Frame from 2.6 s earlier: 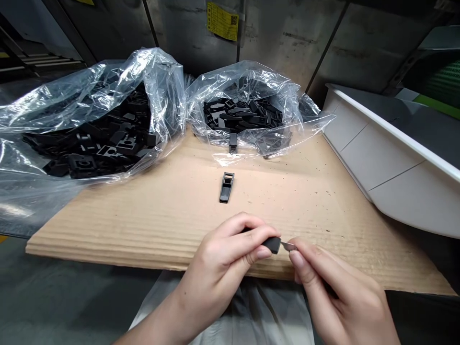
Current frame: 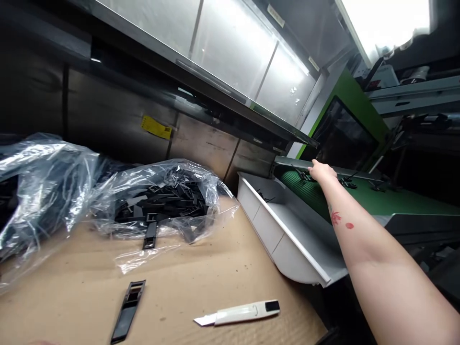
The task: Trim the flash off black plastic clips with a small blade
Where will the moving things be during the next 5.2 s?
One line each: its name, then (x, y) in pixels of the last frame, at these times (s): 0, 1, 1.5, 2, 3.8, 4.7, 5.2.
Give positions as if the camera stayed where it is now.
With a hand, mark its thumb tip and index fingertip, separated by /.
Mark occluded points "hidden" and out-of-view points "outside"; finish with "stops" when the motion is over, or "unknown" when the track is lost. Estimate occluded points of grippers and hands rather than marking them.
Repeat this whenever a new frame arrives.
white utility knife: (239, 313) (239, 313) (239, 313) (239, 313) outside (218, 326) (231, 336)
black plastic clip: (128, 310) (128, 310) (128, 310) (128, 310) outside outside outside
black plastic sprue with molded parts: (305, 175) (272, 207) (266, 201) hidden hidden hidden hidden
right hand: (308, 163)/(311, 162) (274, 198)/(274, 198) (271, 201)/(270, 202) (284, 267)/(280, 260) outside/(225, 335) (222, 341)/(214, 319) outside/(230, 332)

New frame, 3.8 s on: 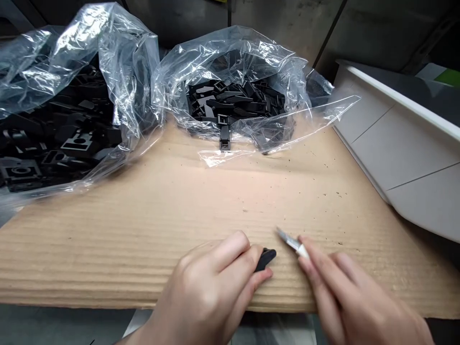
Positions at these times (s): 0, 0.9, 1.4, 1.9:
white utility knife: (302, 252) (302, 236) (321, 252) (289, 258)
black plastic clip: (262, 260) (258, 254) (246, 233) (243, 234)
left hand: (262, 265)/(270, 259) (252, 260)/(269, 250) (245, 241)/(257, 226) (234, 237)/(253, 229)
right hand: (310, 273)/(301, 239) (303, 247)/(292, 225) (323, 274)/(313, 243) (309, 269)/(282, 243)

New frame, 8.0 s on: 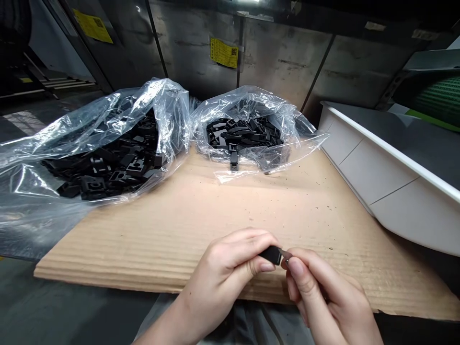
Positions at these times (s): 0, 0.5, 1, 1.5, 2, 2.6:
white utility knife: hidden (294, 258) (294, 265) (291, 269) (299, 261) (296, 264)

